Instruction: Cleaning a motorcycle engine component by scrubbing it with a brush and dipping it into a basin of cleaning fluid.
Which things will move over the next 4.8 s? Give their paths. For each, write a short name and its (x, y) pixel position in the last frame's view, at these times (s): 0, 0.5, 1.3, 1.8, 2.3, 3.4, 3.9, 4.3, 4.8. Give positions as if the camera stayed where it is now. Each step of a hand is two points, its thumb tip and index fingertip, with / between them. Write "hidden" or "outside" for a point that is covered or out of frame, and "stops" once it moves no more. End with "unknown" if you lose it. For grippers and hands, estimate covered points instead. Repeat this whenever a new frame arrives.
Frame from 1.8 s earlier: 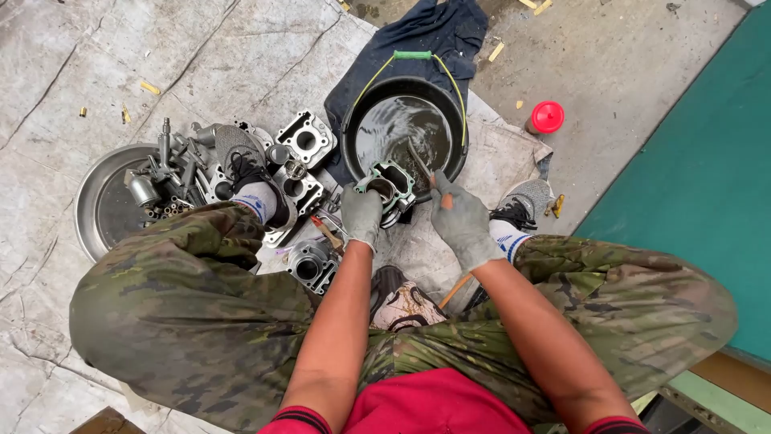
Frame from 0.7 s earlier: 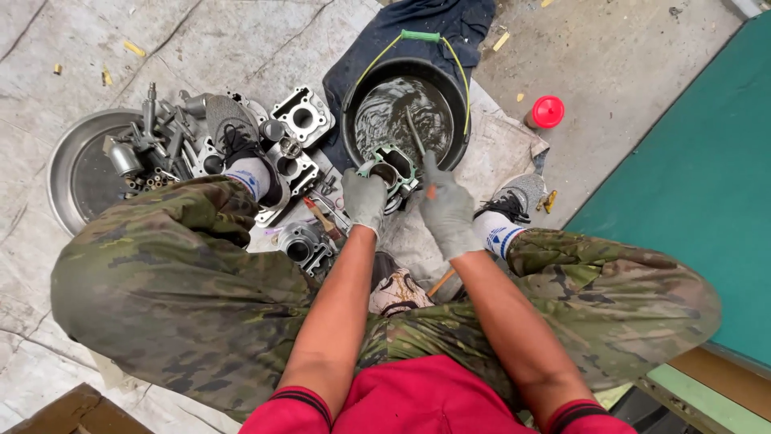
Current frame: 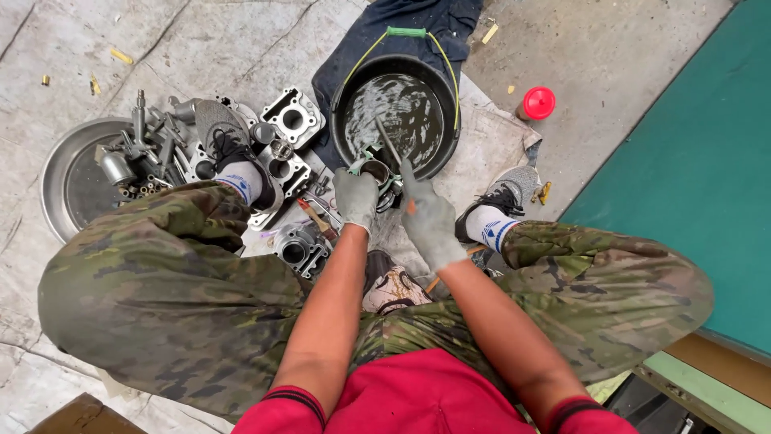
finned metal engine cylinder with green gasket: (377, 176) (377, 178) (380, 175) (382, 175) (385, 172) (398, 169) (402, 169) stops
wire brush with wooden handle: (393, 148) (388, 140) (420, 130) (419, 136) (402, 139) (431, 138) (431, 134) (433, 134) (427, 140)
left hand: (363, 176)/(351, 172) (360, 182)/(350, 173) (361, 182)/(351, 173) (364, 177)/(356, 171) (365, 169)/(353, 167) (388, 179)/(369, 160) (395, 182)/(369, 154) (407, 188)/(386, 156) (404, 189)/(387, 156)
right hand: (408, 196)/(404, 166) (409, 182)/(402, 156) (431, 168)/(429, 143) (431, 166)/(433, 145) (422, 171)/(423, 149) (428, 164)/(436, 150) (428, 158)/(439, 149) (432, 156)/(442, 150) (432, 163)/(435, 158)

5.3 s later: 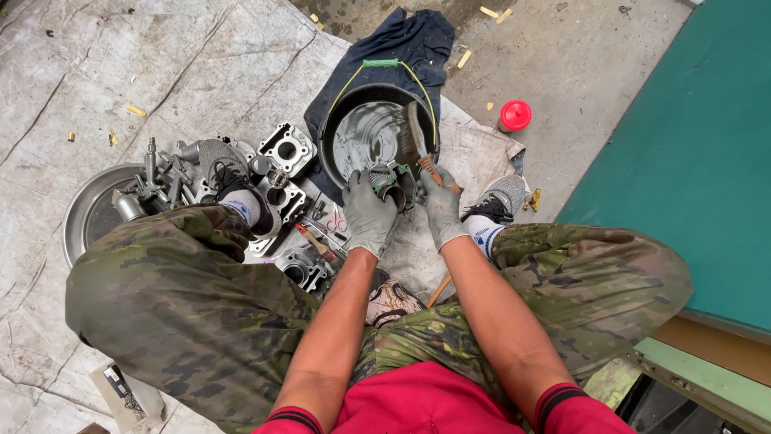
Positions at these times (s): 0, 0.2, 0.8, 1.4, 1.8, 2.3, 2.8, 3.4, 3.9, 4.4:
finned metal engine cylinder with green gasket: (394, 187) (396, 184) (401, 183) (410, 190) (399, 184) (385, 184) (374, 181) stops
wire brush with wooden handle: (420, 143) (417, 144) (421, 142) (433, 145) (417, 136) (394, 138) (401, 152) (403, 155) (390, 168) (383, 158)
left hand: (385, 199)/(366, 173) (395, 200)/(371, 173) (425, 197)/(367, 166) (426, 192)/(399, 187) (412, 200)/(378, 183) (405, 206)/(375, 183) (398, 206)/(359, 179) (400, 207)/(367, 180) stops
right hand: (424, 170)/(427, 168) (422, 167)/(423, 166) (423, 166)/(428, 162) (431, 166)/(436, 162) (418, 161)/(423, 155) (404, 165)/(406, 157) (413, 171)/(419, 162) (417, 181)/(421, 164) (404, 206)/(404, 181) (399, 197)/(398, 170)

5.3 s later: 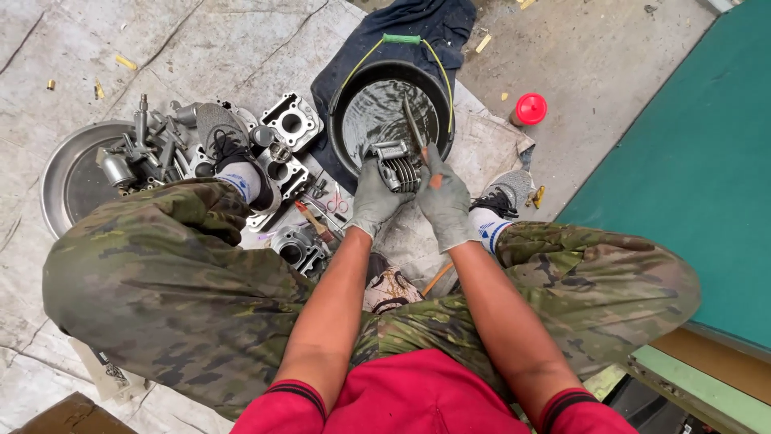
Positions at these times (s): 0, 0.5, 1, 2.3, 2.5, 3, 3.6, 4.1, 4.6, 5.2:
wire brush with wooden handle: (417, 135) (416, 154) (399, 144) (405, 147) (400, 163) (396, 138) (392, 157) (395, 136) (394, 141) (389, 145)
left hand: (414, 196)/(384, 165) (414, 196)/(386, 167) (411, 190)/(388, 166) (411, 204)/(389, 167) (410, 202)/(392, 172) (419, 203)/(398, 174) (408, 199)/(391, 176) stops
right hand: (425, 172)/(429, 147) (426, 174)/(427, 159) (411, 186)/(412, 159) (417, 180)/(419, 158) (407, 190)/(412, 173) (405, 176)/(408, 155) (404, 188)/(406, 168) (400, 178)/(404, 153) (410, 184)/(417, 163) (396, 191)/(402, 169)

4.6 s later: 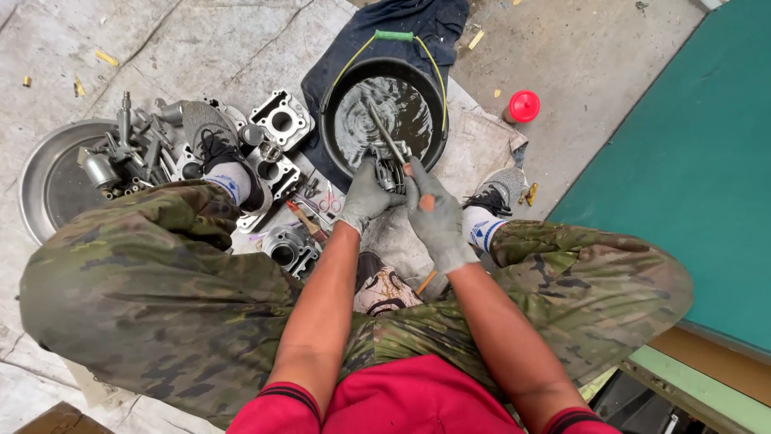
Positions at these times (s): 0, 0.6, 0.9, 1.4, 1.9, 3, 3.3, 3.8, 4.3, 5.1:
wire brush with wooden handle: (388, 140) (384, 144) (386, 148) (382, 141) (402, 158) (411, 144) (402, 136) (407, 133) (415, 136) (407, 137)
left hand: (409, 201)/(386, 171) (404, 185)/(386, 176) (405, 191)/(388, 174) (402, 185)/(386, 178) (408, 199)/(384, 166) (402, 194)/(372, 166) stops
right hand: (405, 183)/(412, 161) (391, 190)/(397, 168) (395, 200)/(403, 177) (390, 187)/(405, 166) (405, 201)/(414, 177) (413, 186)/(419, 166) (400, 171)/(407, 151) (409, 168)/(415, 148) (419, 163)/(425, 148) (409, 172)/(414, 155)

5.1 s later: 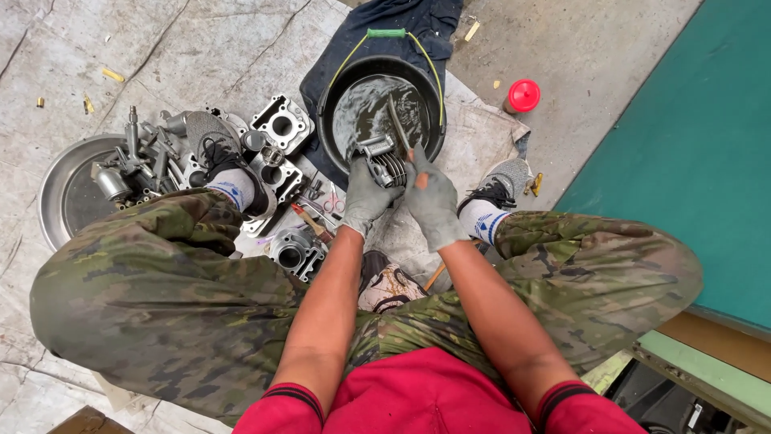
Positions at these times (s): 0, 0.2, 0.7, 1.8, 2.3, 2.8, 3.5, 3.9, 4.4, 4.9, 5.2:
wire brush with wooden handle: (402, 134) (401, 136) (404, 136) (403, 130) (404, 143) (404, 141) (406, 131) (410, 136) (389, 127) (395, 137) (388, 151)
left hand: (403, 190)/(373, 164) (405, 190)/(374, 164) (404, 182)/(372, 163) (408, 181)/(376, 167) (405, 191)/(377, 166) (404, 193)/(374, 162) (394, 173)/(378, 166) (400, 193)/(372, 165) (415, 193)/(392, 169) (409, 190)/(383, 166) (404, 184)/(382, 171)
right hand: (406, 168)/(410, 151) (403, 173)/(408, 153) (408, 165)/(413, 151) (409, 166)/(415, 146) (406, 177)/(414, 155) (410, 167)/(417, 148) (404, 165)/(413, 144) (419, 172)/(422, 150) (403, 170)/(403, 140) (404, 175)/(407, 148) (399, 192)/(398, 165)

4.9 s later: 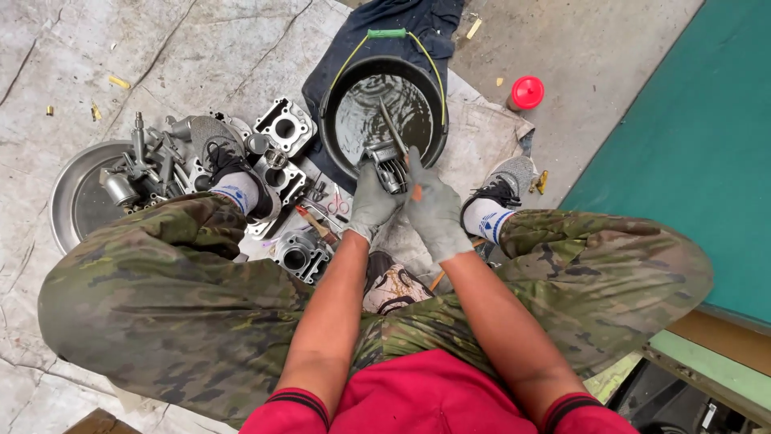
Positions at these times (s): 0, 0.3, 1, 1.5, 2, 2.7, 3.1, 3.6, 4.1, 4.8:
wire brush with wooden handle: (398, 139) (391, 153) (415, 147) (412, 139) (417, 140) (417, 128) (407, 146) (403, 131) (418, 142) (400, 133)
right hand: (407, 177)/(410, 150) (403, 194)/(401, 167) (428, 176)/(431, 155) (415, 173)/(420, 150) (422, 175)/(430, 156) (428, 156)/(432, 136) (416, 181)/(418, 157) (411, 166)/(413, 142) (425, 156)/(429, 148) (408, 164)/(412, 143)

